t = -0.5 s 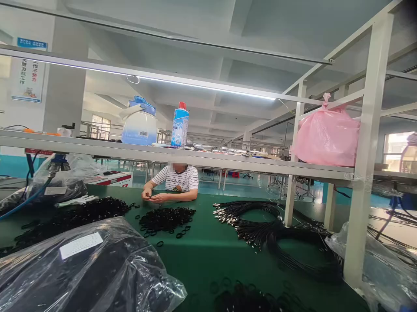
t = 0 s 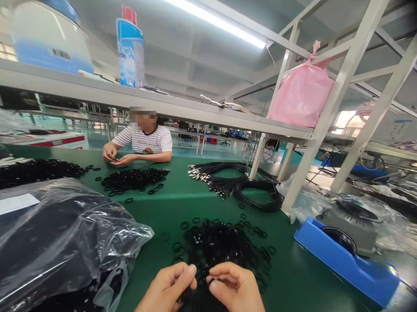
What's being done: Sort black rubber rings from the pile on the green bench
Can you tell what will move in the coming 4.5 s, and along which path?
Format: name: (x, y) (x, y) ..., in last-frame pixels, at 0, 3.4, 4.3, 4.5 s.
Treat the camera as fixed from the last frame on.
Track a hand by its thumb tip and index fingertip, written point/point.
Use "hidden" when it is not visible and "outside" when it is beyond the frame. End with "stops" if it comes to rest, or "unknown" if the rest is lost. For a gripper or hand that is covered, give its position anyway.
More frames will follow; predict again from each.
left hand: (197, 261)/(192, 288) (198, 274)/(205, 274) (195, 270)/(206, 267) (191, 278)/(203, 280)

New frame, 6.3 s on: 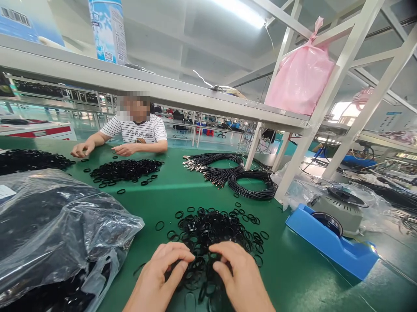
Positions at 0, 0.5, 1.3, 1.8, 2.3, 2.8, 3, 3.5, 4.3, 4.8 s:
black rubber ring: hidden hidden hidden hidden hidden (204, 271) (204, 270) (199, 269) (191, 262) (196, 264)
left hand: (186, 260)/(195, 264) (189, 258)/(193, 263) (199, 271)/(202, 272) (188, 258)/(190, 255) (198, 271)/(202, 270) (202, 271)/(207, 266) (205, 274)/(209, 273) (200, 266)/(200, 274) (196, 259)/(197, 263) (198, 261)/(198, 270)
right hand: (220, 267)/(209, 258) (228, 270)/(212, 261) (210, 274)/(207, 267) outside (221, 268)/(210, 258) (209, 282)/(206, 280) (209, 274)/(207, 268) (202, 272)/(203, 270) (207, 266)/(206, 248) (203, 266)/(201, 262)

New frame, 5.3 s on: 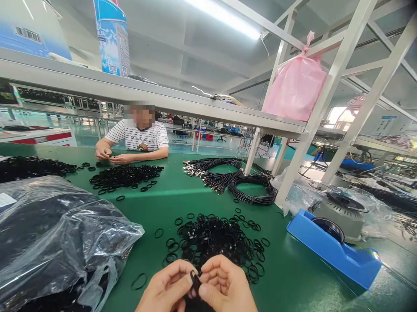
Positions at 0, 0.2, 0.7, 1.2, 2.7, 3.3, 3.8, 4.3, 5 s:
black rubber ring: (195, 280) (175, 258) (197, 281) (182, 264) hidden hidden hidden hidden hidden
black rubber ring: hidden hidden hidden hidden hidden (203, 297) (199, 287) (198, 277) (203, 290)
left hand: (199, 272)/(200, 281) (183, 254)/(180, 262) (206, 286)/(201, 273) (186, 260)/(187, 261) (164, 278)/(172, 282) (196, 292)/(196, 304) (199, 278)/(193, 287) (198, 280)/(190, 283) (202, 290)/(192, 291)
right hand: (199, 290)/(202, 275) (207, 285)/(207, 278) (205, 278)/(210, 271) (230, 270)/(215, 263) (224, 266)/(211, 266) (207, 294)/(194, 281) (202, 283)/(199, 288) (217, 276)/(208, 272) (200, 289)/(205, 292)

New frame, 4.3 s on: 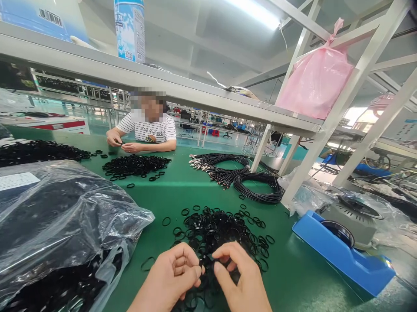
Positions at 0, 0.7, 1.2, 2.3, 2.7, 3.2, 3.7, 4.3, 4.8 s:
black rubber ring: (204, 264) (209, 278) hidden hidden hidden hidden hidden hidden hidden
black rubber ring: hidden hidden hidden hidden (216, 274) (224, 272) hidden hidden hidden
left hand: (204, 267)/(196, 270) (208, 277)/(199, 277) (196, 257)/(190, 260) (187, 242)/(187, 244) (204, 259)/(202, 264) (199, 256)/(202, 256) (192, 246)/(195, 241) (205, 261)/(208, 266) (206, 258)/(204, 265)
right hand: (222, 266)/(213, 262) (206, 276)/(210, 280) (214, 268)/(218, 273) (190, 296)/(191, 294) (211, 268)/(211, 262) (221, 267)/(213, 255) outside (213, 261)/(212, 272) (208, 266)/(209, 271)

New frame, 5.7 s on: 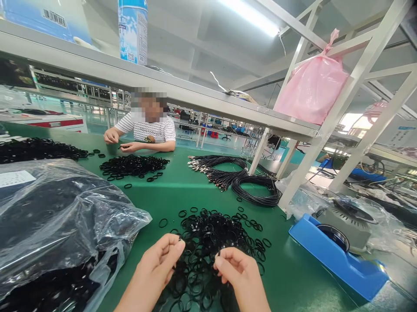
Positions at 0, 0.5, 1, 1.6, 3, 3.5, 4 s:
black rubber ring: hidden hidden hidden (189, 260) (198, 278) (194, 266) (196, 275)
black rubber ring: hidden hidden hidden (211, 270) (209, 271) (208, 276) (201, 290)
left hand: (188, 239)/(181, 256) (196, 263)/(192, 278) (191, 250)/(183, 272) (192, 260)/(195, 267) (201, 277)/(201, 279) (199, 263)/(196, 271) (197, 276)/(199, 272)
right hand: (214, 257)/(215, 264) (220, 261)/(223, 265) outside (209, 268)/(209, 263) (210, 272)/(206, 269) (205, 270)/(204, 270) (206, 289)/(200, 287)

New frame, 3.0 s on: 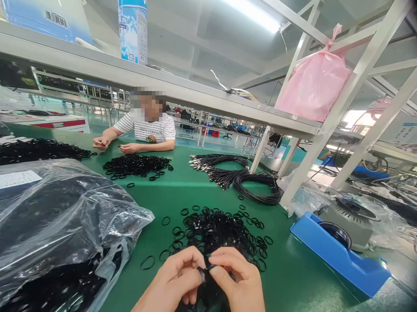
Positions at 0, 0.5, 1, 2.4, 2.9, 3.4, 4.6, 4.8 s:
black rubber ring: (201, 275) (197, 263) (198, 271) hidden hidden hidden hidden hidden
black rubber ring: (211, 268) (210, 272) (204, 286) (225, 267) hidden hidden hidden hidden
black rubber ring: hidden hidden hidden hidden hidden hidden (180, 252) (195, 261)
left hand: (203, 274)/(204, 275) (202, 260)/(198, 268) (199, 273)/(202, 269) (184, 263)/(193, 259) (192, 250)/(184, 270) (189, 248)/(190, 259) (198, 246)/(195, 255) (201, 247)/(207, 259)
right hand: (212, 269)/(209, 266) (208, 266)/(207, 267) (208, 285)/(203, 284) (220, 261)/(225, 263) (236, 261)/(221, 267) unknown

